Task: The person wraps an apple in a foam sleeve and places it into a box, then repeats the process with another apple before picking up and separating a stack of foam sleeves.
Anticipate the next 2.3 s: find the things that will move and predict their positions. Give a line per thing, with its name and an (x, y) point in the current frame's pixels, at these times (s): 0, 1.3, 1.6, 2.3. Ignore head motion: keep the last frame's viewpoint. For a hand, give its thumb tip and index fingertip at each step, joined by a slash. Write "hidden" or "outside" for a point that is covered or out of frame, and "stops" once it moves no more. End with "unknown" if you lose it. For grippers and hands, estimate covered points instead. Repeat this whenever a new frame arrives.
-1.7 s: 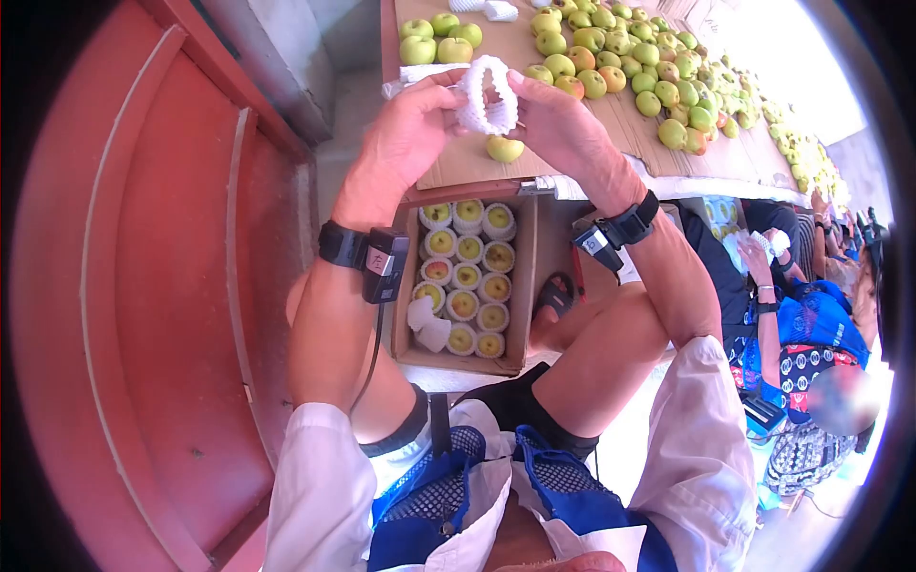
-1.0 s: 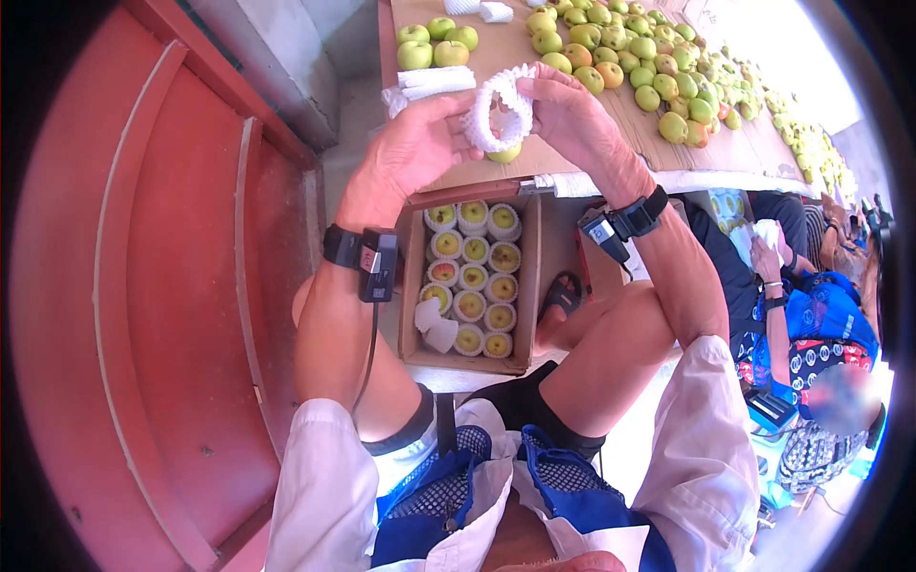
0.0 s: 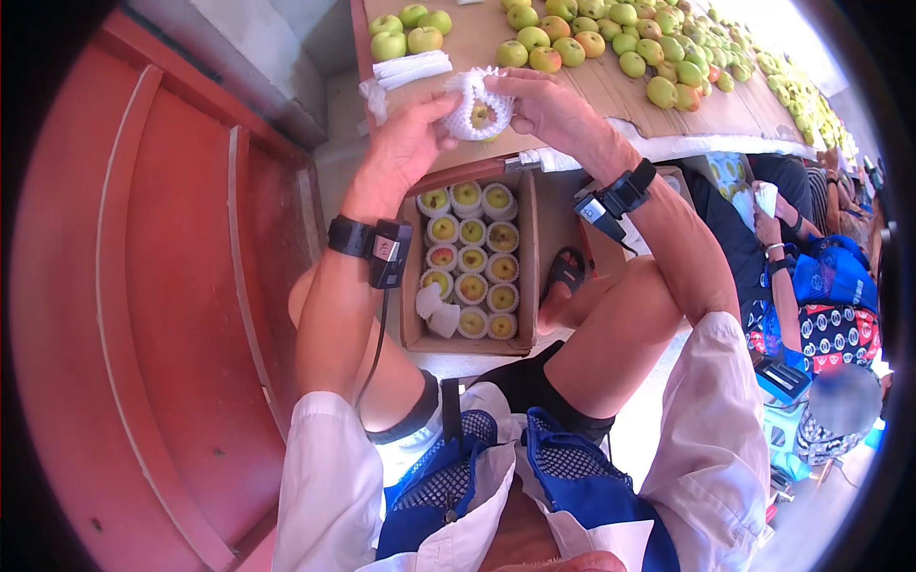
yellow-green apple: (484, 119) (486, 108) (485, 96) (481, 82)
left hand: (455, 94)/(461, 86) (454, 97)/(459, 105) (449, 90)/(457, 97) (439, 80)/(453, 83)
right hand: (493, 82)/(486, 87) (504, 80)/(501, 89) (507, 70)/(501, 77) (506, 50)/(497, 54)

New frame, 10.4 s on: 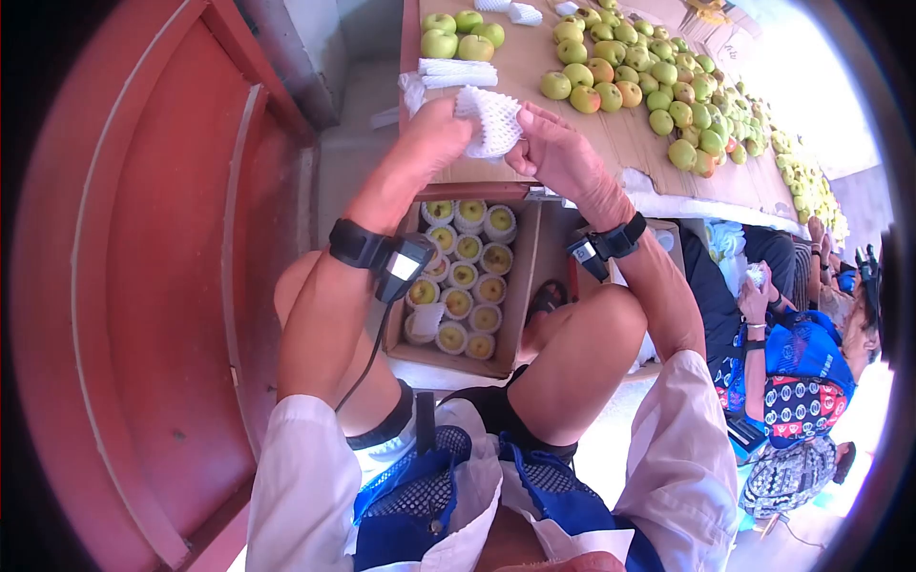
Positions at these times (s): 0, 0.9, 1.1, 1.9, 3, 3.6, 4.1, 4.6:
white foam net sleeve: (488, 123) (525, 117) (515, 112) (471, 76) (462, 73) (467, 73) stops
green apple: (555, 86) (555, 86) (555, 86) (547, 84) (512, 141) stops
yellow-red apple: (584, 99) (584, 99) (584, 99) (584, 99) (584, 99) (582, 95) (583, 99) (579, 135)
left hand: (484, 118)/(498, 99) (503, 94)/(516, 87) (494, 85)/(504, 76) (449, 56)/(467, 46) (437, 54)/(453, 44) stops
right hand: (522, 118)/(509, 121) (541, 102)/(519, 100) (529, 110)/(508, 111) (552, 92)/(543, 68) (508, 130)/(506, 124) (575, 101)/(593, 82) (606, 95)/(583, 91) (585, 128)/(578, 132)

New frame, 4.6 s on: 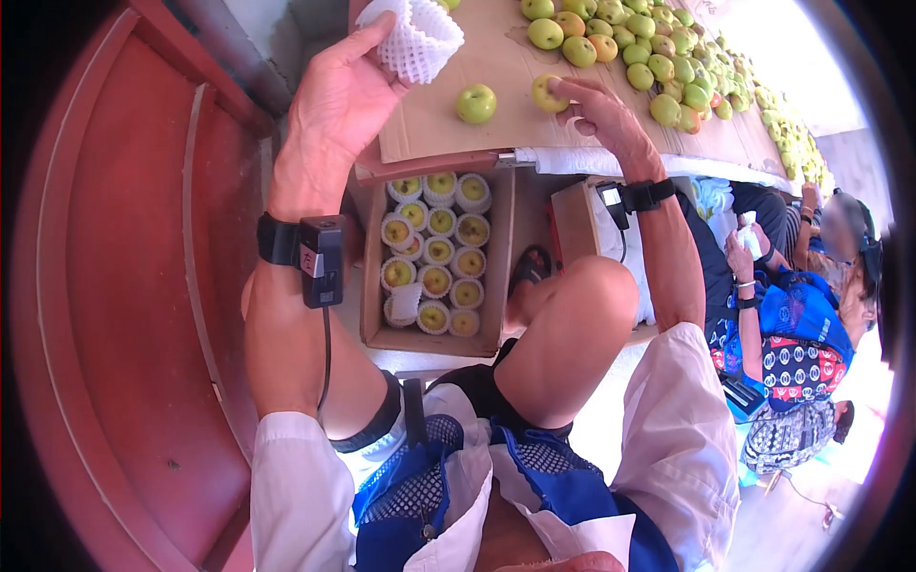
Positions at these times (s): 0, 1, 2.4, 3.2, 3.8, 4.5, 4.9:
white foam net sleeve: (415, 39) (443, 43) (473, 87) (478, 93) (489, 81) (458, 60) (443, 66)
green apple: (475, 103) (475, 103) (475, 103) (483, 87) (493, 73) (454, 51) (439, 59)
yellow-red apple: (551, 93) (570, 106) stops
left hand: (379, 21)/(396, 9) (408, 26)/(437, 13) (455, 65)/(459, 61) (450, 70)/(458, 81) (452, 55)/(461, 66) (398, 29)/(422, 33) (377, 29)/(417, 33)
right hand: (558, 85)/(550, 90) (562, 59)/(535, 63) (500, 69)/(496, 78) (509, 64)/(504, 72) (527, 45)/(519, 48) (497, 31)/(476, 34) (491, 49)/(475, 35)

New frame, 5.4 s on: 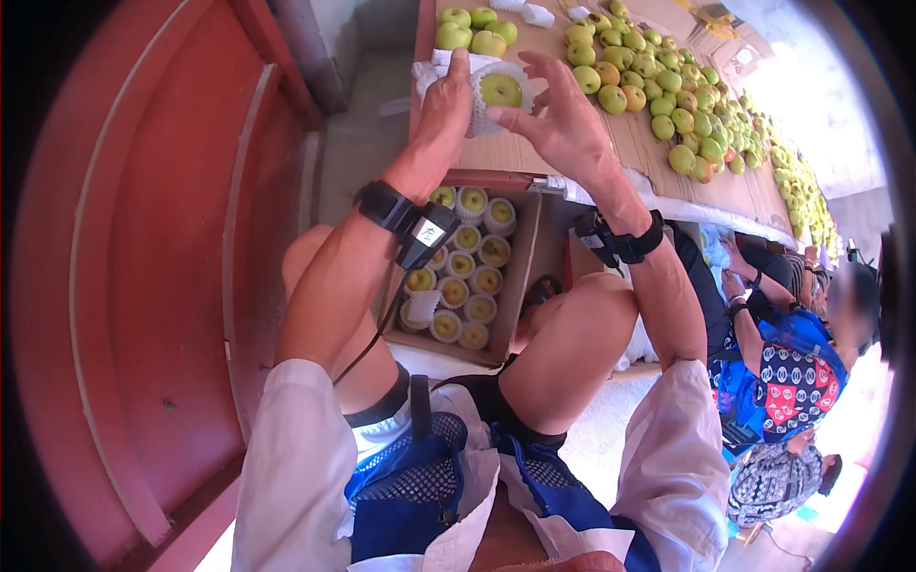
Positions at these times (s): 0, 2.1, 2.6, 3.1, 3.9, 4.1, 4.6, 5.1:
white foam net sleeve: (499, 97) hidden hidden (461, 240) stops
green apple: (499, 92) hidden hidden (460, 239) stops

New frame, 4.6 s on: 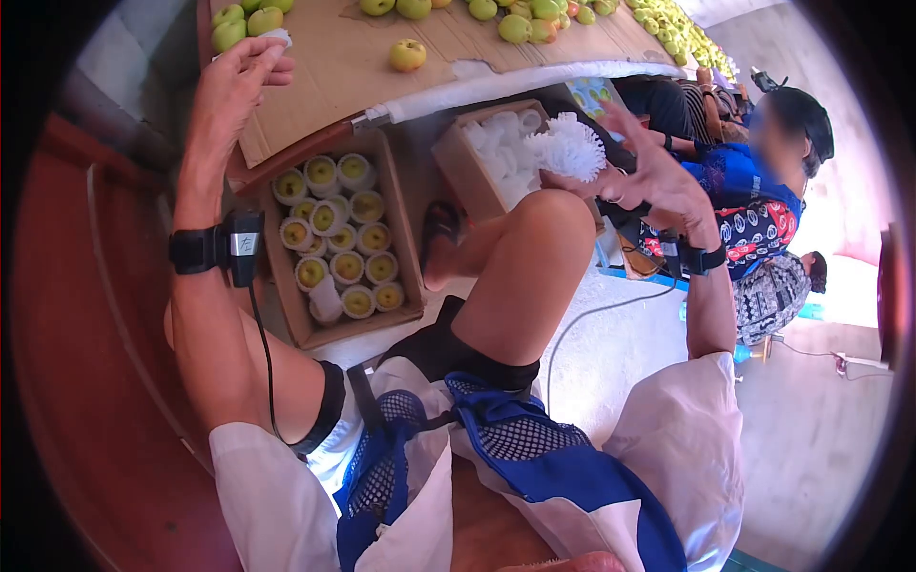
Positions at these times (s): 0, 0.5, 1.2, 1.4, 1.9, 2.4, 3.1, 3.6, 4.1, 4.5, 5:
stack of white foam sleeves: (570, 149) (559, 156) (564, 172) (569, 159) (436, 109) (329, 72) (225, 67) (242, 59) (242, 51) (264, 52) (405, 96)
left hand: (276, 48)/(284, 44) (291, 53)/(295, 45) (282, 53)/(286, 48) (285, 56)/(290, 50) (379, 73)/(378, 47) (329, 85)/(343, 39) (245, 45)/(241, 28) (248, 38)/(247, 22) (267, 39)/(260, 28) (291, 43)/(292, 25) (448, 101)/(449, 72)
right hand: (604, 181)/(599, 102) (564, 196)/(539, 127) (552, 194)/(549, 172) (559, 188)/(559, 157) (414, 67)/(427, 44) outside (252, 51)/(269, 59) (296, 22)/(282, 33) (285, 43)/(295, 42) (416, 20)/(401, 14) (592, 177)/(629, 131)

